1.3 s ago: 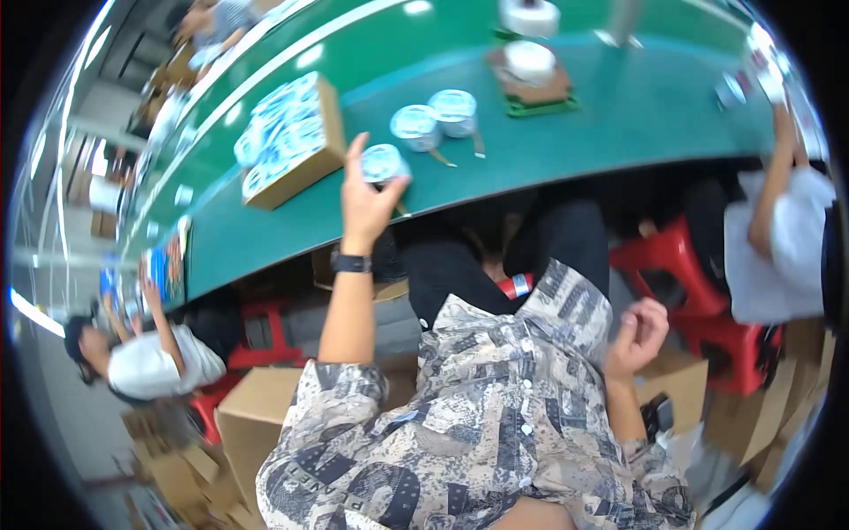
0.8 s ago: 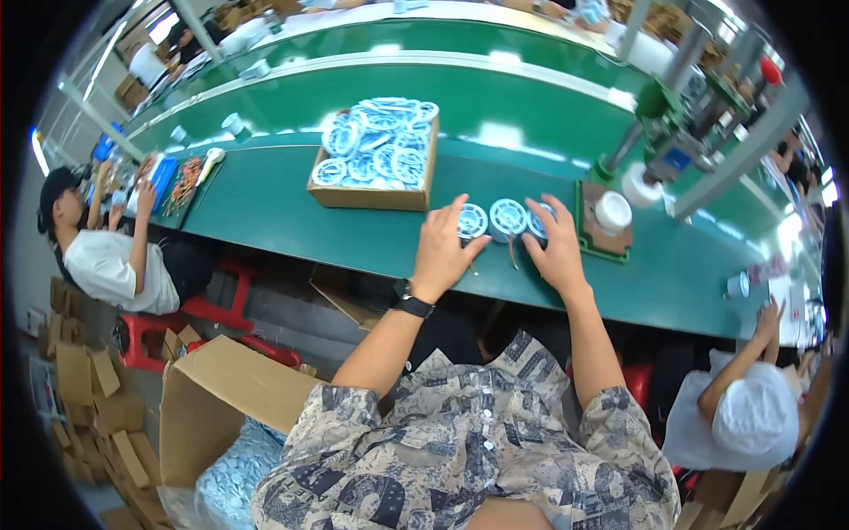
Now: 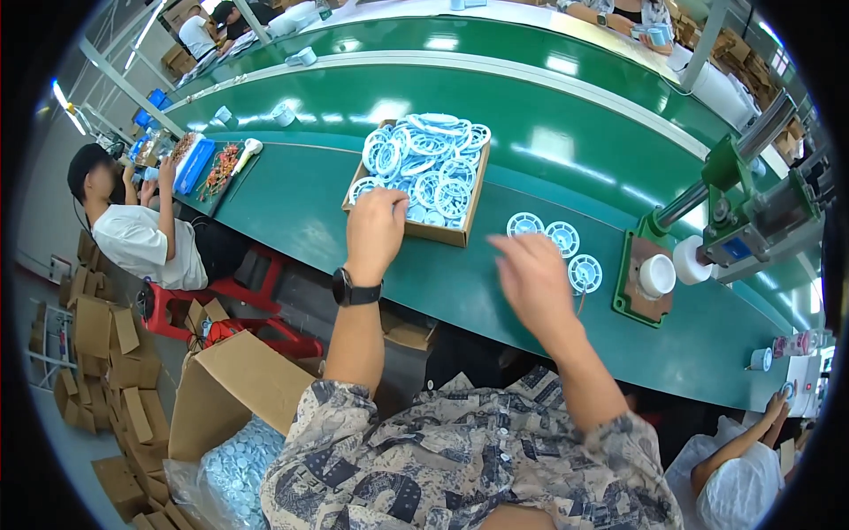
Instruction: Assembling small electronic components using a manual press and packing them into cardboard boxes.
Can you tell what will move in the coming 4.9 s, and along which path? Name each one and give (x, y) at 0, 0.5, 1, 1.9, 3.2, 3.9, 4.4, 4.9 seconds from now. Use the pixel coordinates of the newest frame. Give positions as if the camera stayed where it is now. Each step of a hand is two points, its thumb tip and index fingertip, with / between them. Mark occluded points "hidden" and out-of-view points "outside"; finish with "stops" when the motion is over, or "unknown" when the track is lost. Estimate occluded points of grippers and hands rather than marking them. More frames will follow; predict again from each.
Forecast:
light blue motor housing with wire: (561, 240) (561, 240) (561, 240) (561, 240) (548, 255) (553, 295) stops
light blue motor housing with wire: (584, 274) (584, 274) (584, 274) (584, 274) (579, 273) (596, 296) stops
small white round cap: hidden hidden hidden (487, 285) (550, 253) hidden hidden (559, 293)
small white round cap: hidden hidden hidden (591, 314) (580, 271) hidden hidden (598, 296)
light blue spoked ring cover: hidden hidden hidden hidden hidden hidden (441, 203) (499, 309)
light blue spoked ring cover: hidden hidden hidden hidden hidden hidden (475, 156) (618, 349)
left hand: (410, 206)/(404, 202) (423, 216)/(414, 208) (416, 211)/(410, 202) (491, 300)/(491, 277) (544, 264)/(550, 243) (438, 201)/(428, 183) (432, 225)/(427, 216) (468, 325)/(481, 314)
right hand: (509, 265)/(501, 245) (445, 216)/(440, 212) (445, 218)/(441, 214) (592, 327)/(596, 315) (573, 289)/(584, 277) (507, 215)/(511, 202) (495, 166)/(500, 163) (630, 364)/(631, 353)

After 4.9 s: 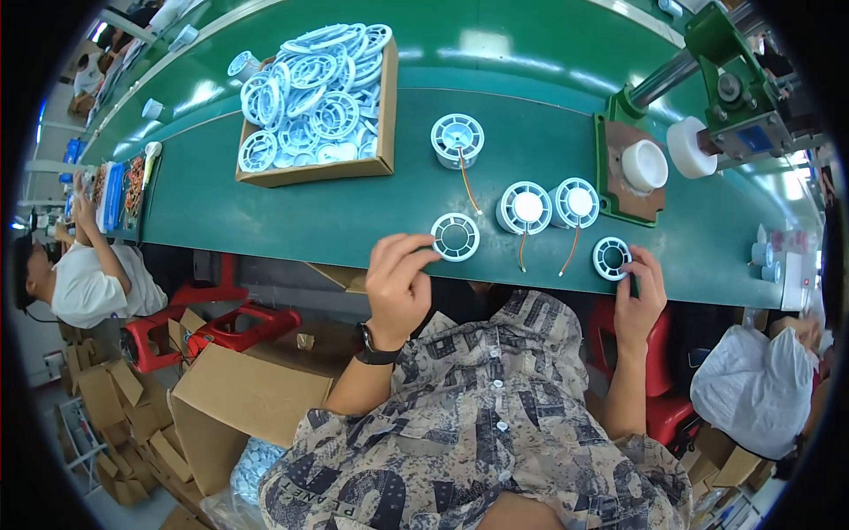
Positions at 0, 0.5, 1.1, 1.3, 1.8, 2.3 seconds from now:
light blue spoked ring cover: (455, 237) (451, 245) (523, 323) (521, 320) (420, 224) (424, 225)
left hand: (422, 265)/(433, 250) (462, 271)/(425, 215) (531, 370)/(482, 278) (530, 362)/(513, 285) (424, 248)/(400, 207) (427, 248)/(409, 207)
right hand: (629, 273)/(629, 262) (604, 292)/(619, 261) (537, 316)/(524, 283) (538, 316)/(525, 284) (599, 276)/(626, 241) (585, 280)/(646, 234)

